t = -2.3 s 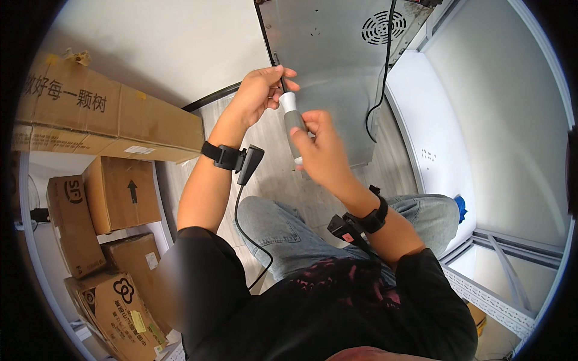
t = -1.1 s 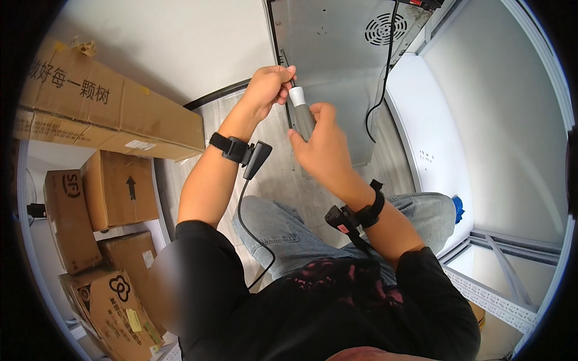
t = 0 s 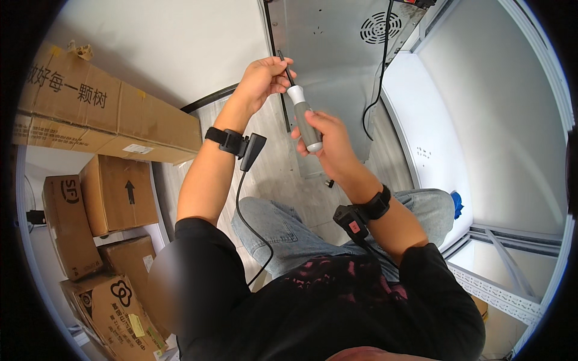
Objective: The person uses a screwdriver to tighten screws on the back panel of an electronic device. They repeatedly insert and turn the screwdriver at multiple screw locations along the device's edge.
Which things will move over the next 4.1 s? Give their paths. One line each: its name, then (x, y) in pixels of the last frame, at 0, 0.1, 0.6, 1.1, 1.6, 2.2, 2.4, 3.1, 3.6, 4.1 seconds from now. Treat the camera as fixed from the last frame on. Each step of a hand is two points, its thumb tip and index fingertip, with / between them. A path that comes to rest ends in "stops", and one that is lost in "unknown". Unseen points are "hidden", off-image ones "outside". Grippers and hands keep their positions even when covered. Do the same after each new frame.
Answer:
gray and white screwdriver: (299, 102) (303, 101) (302, 102) (314, 108) (478, 113) (447, 142) (445, 145) (432, 135) (417, 134) (424, 123)
small metal screw: hidden hidden hidden hidden hidden hidden (412, 151) (406, 127) (389, 107) (394, 93)
left hand: (286, 62)/(292, 65) (286, 61)/(293, 63) (284, 60)/(290, 55) (288, 67)/(294, 64) (408, 118)/(407, 121) (411, 152)/(413, 148) (410, 151)/(412, 149) (404, 127)/(406, 127) (386, 103)/(389, 104) (391, 91)/(395, 93)
right hand: (307, 112)/(301, 119) (310, 112)/(304, 119) (314, 113)/(305, 117) (318, 126)/(317, 119) (481, 127)/(477, 124) (448, 150)/(447, 148) (446, 153)/(445, 151) (435, 147)/(434, 141) (423, 145)/(421, 135) (432, 137)/(431, 125)

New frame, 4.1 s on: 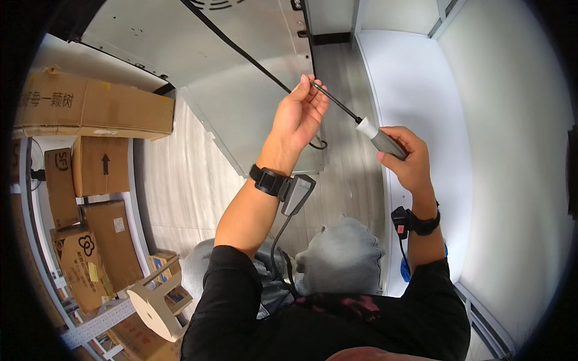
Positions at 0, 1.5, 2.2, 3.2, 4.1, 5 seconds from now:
gray and white screwdriver: (368, 130) (333, 84) (322, 78) (334, 140) (317, 122) (322, 116)
small metal screw: (310, 80) (311, 1) (314, 2) (329, 58) (313, 60) (314, 61)
left hand: (303, 77)/(311, 79) (305, 9)/(320, 9) (310, 9)/(323, 9) (323, 63)/(332, 65) (309, 64)/(316, 67) (310, 63)/(316, 66)
right hand: (381, 155)/(381, 134) (330, 145)/(358, 128) (319, 136)/(346, 121) (321, 174)/(344, 153) (311, 146)/(325, 135) (321, 137)/(334, 134)

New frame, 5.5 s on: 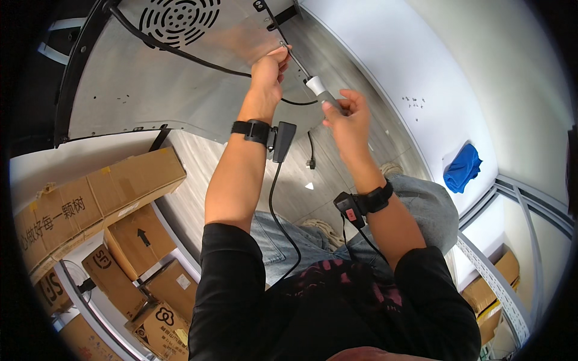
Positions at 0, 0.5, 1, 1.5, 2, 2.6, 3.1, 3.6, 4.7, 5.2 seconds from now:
left hand: (283, 50)/(289, 48) (289, 48)/(295, 50) (292, 50)/(299, 55) (292, 50)/(300, 55) (292, 53)/(301, 54) (292, 50)/(299, 55) (290, 48)/(295, 50) (288, 49)/(292, 49) (291, 51)/(288, 48) (290, 50)/(288, 46)
right hand: (327, 99)/(338, 96) (327, 99)/(341, 92) (330, 100)/(345, 95) (328, 101)/(338, 98) (328, 102)/(338, 97) (328, 98)/(327, 106) (326, 98)/(327, 104) (323, 96)/(327, 100) (329, 97)/(334, 98) (333, 93)/(332, 100)

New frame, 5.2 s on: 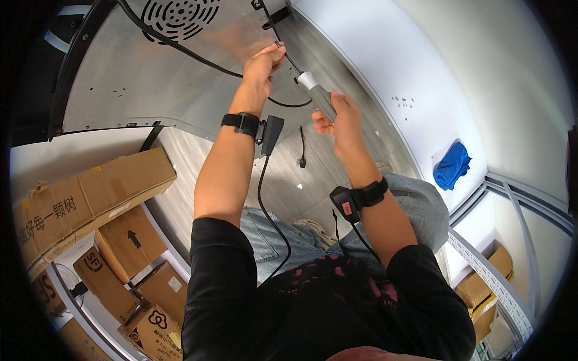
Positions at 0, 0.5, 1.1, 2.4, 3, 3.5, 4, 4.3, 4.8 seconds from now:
gray and white screwdriver: (309, 83) (309, 82) (312, 86) (435, 85) (424, 97) (364, 105) (288, 104) (209, 162) (210, 164)
small metal screw: hidden hidden hidden hidden (386, 95) (315, 98) (217, 126) (171, 155) (160, 130)
left hand: (284, 49)/(282, 45) (283, 48)/(283, 44) (283, 49)/(283, 44) (385, 105)/(383, 97) (385, 94)/(383, 94) (307, 94)/(313, 95) (211, 134)/(219, 128) (168, 158)/(173, 152) (159, 133)/(166, 127)
right hand: (327, 91)/(325, 99) (332, 93)/(326, 101) (339, 98)/(326, 108) (445, 98)/(441, 97) (434, 110)/(432, 107) (382, 109)/(380, 102) (324, 108)/(318, 92) (240, 165)/(233, 143) (233, 188)/(232, 168)

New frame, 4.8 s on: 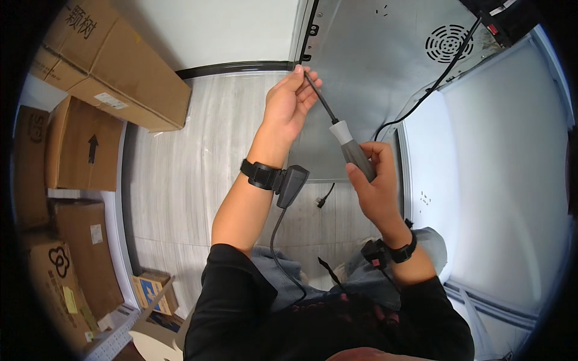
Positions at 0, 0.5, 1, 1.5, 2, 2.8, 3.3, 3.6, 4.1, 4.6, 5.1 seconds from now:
gray and white screwdriver: (341, 133) (321, 124) (323, 118) (321, 117) (312, 118) (311, 120) (309, 120) (307, 123) (310, 122) (314, 120) (317, 118)
small metal screw: (302, 67) (307, 55) (310, 51) (309, 55) (318, 56) (322, 54) (317, 53) (316, 54) (318, 53) (324, 55) (327, 56)
left hand: (298, 68)/(309, 71) (307, 57)/(311, 57) (310, 55)/(306, 54) (309, 62)/(311, 70) (311, 70)/(312, 85) (316, 94)/(319, 107) (317, 98)/(319, 105) (318, 103)/(313, 105) (317, 106)/(316, 106) (320, 103)/(320, 104) (324, 98)/(323, 104)
right hand: (348, 166)/(360, 150) (321, 157)/(334, 145) (326, 145)/(332, 142) (333, 141)/(325, 138) (316, 139)/(310, 142) (325, 136)/(305, 148) (323, 136)/(300, 143) (302, 148)/(299, 148) (317, 138)/(298, 145) (324, 135)/(302, 141) (328, 134)/(301, 143)

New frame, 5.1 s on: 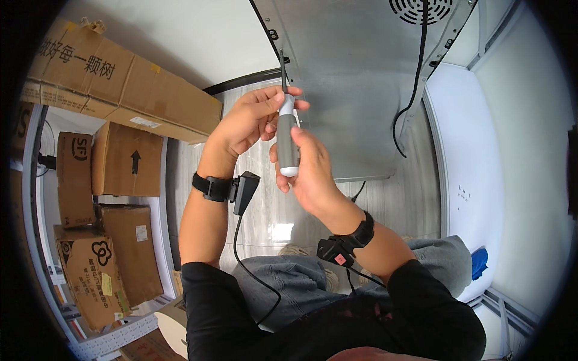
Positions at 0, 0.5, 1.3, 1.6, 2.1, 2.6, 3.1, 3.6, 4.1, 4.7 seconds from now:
gray and white screwdriver: (286, 113) (287, 116) (288, 115) (292, 111) (294, 115) (426, 152) (490, 178) (481, 203) (456, 185) (395, 166)
small metal screw: hidden hidden hidden hidden hidden hidden hidden (448, 185) (428, 161) (350, 158)
left hand: (287, 92)/(295, 98) (288, 95)/(293, 101) (289, 94)/(296, 98) (291, 92)/(299, 96) (290, 95)/(298, 103) (406, 140)/(406, 142) (448, 187)/(449, 181) (446, 183)/(448, 182) (424, 164)/(426, 162) (344, 156)/(349, 155)
right hand: (298, 126)/(277, 139) (297, 125)/(285, 136) (280, 154)/(302, 119) (278, 144)/(304, 124) (285, 148)/(289, 138) (441, 198)/(438, 175) (487, 200)/(488, 191) (477, 217)/(478, 212) (461, 199)/(460, 194) (410, 174)/(407, 168)

